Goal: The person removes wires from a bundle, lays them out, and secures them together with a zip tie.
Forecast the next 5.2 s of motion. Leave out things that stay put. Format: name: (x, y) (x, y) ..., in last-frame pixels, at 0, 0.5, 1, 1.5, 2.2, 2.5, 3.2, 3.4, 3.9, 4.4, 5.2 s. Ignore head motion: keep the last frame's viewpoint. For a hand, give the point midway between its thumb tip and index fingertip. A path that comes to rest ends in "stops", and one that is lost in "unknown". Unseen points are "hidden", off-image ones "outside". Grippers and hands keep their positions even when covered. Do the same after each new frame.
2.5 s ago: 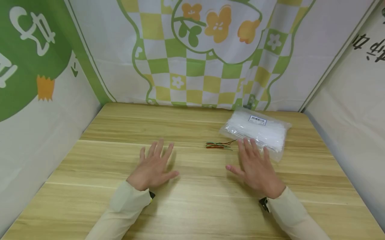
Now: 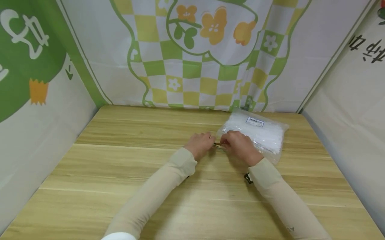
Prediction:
bundle of colored wires: (217, 145) (214, 143) (208, 143) (201, 144) (194, 149) (192, 149) (191, 152) (192, 153) (187, 154) (190, 156) (191, 158)
left hand: (205, 143) (203, 145) (200, 147) (193, 150) (185, 154) (184, 154) (186, 155) (184, 156) (179, 160) (183, 160) (186, 161)
right hand: (216, 145) (211, 142) (207, 141) (201, 142) (196, 145) (194, 149) (189, 152) (192, 152) (198, 153) (203, 152) (201, 156)

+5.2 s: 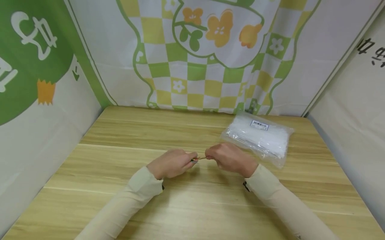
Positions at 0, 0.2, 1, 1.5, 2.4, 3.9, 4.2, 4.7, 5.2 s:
left hand: (189, 163) (188, 163) (187, 163) (181, 167) (182, 167) (186, 165) stops
right hand: (204, 158) (212, 155) (210, 156) (216, 152) (217, 153) (219, 154) (220, 154) (211, 156) (215, 157)

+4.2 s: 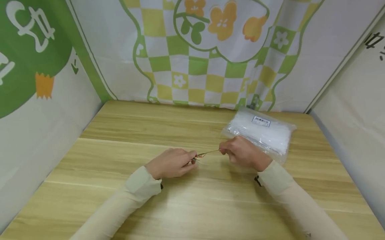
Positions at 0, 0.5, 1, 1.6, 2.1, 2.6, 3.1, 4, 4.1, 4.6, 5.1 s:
left hand: (188, 164) (187, 165) (187, 162) (186, 160) (182, 156) (186, 168) (190, 161) (189, 164) (188, 165) (189, 161) (184, 159)
right hand: (221, 150) (212, 153) (216, 153) (221, 154) (219, 159) (223, 154) (223, 156) (221, 156) stops

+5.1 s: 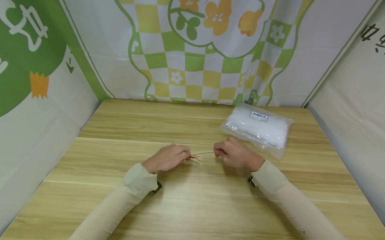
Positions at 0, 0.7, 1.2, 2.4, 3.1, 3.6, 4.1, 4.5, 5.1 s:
bundle of colored wires: (191, 157) (189, 157) (191, 148) (195, 163) (195, 161) (194, 157) (184, 157) (181, 155) (151, 152)
thin green wire: (203, 153) (203, 151) (198, 157) (207, 153) (209, 153) (210, 152) (207, 151) (207, 150) (226, 157)
left hand: (182, 156) (180, 159) (180, 151) (183, 163) (184, 162) (185, 160) (176, 160) (172, 159) (148, 156)
right hand: (216, 152) (211, 151) (205, 163) (218, 149) (222, 147) (224, 149) (230, 146) (235, 145) (258, 144)

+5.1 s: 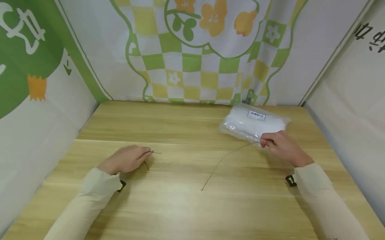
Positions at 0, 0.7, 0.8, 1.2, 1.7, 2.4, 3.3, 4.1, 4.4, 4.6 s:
bundle of colored wires: (149, 153) (169, 154) (172, 156) (171, 158) (159, 151) (146, 150) (154, 140) (145, 136) (147, 139) (148, 140)
thin green wire: (224, 157) (203, 152) (205, 152) (206, 154) (199, 153) (196, 152) (192, 147) (189, 149) stops
left hand: (147, 157) (169, 164) (172, 166) (168, 163) (155, 154) (142, 154) (151, 143) (147, 137) (147, 142) (147, 144)
right hand: (256, 143) (237, 149) (236, 150) (233, 151) (235, 153) (239, 149) (230, 143) (235, 139) stops

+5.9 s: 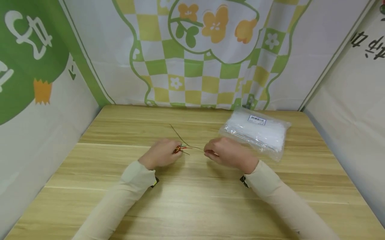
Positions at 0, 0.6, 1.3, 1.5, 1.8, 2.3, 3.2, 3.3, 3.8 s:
bundle of colored wires: (179, 149) (190, 152) (189, 156) (182, 155) (178, 155) (168, 155) (159, 153) (159, 153) (150, 154)
thin black wire: hidden hidden (198, 152) (202, 150) (203, 150) (203, 147) (203, 147) (204, 147) (209, 151)
left hand: (173, 152) (186, 156) (186, 158) (181, 158) (177, 159) (168, 159) (158, 158) (157, 158) (152, 157)
right hand: (201, 154) (193, 155) (200, 153) (210, 148) (214, 148) (225, 142) (233, 142) (234, 141) (241, 144)

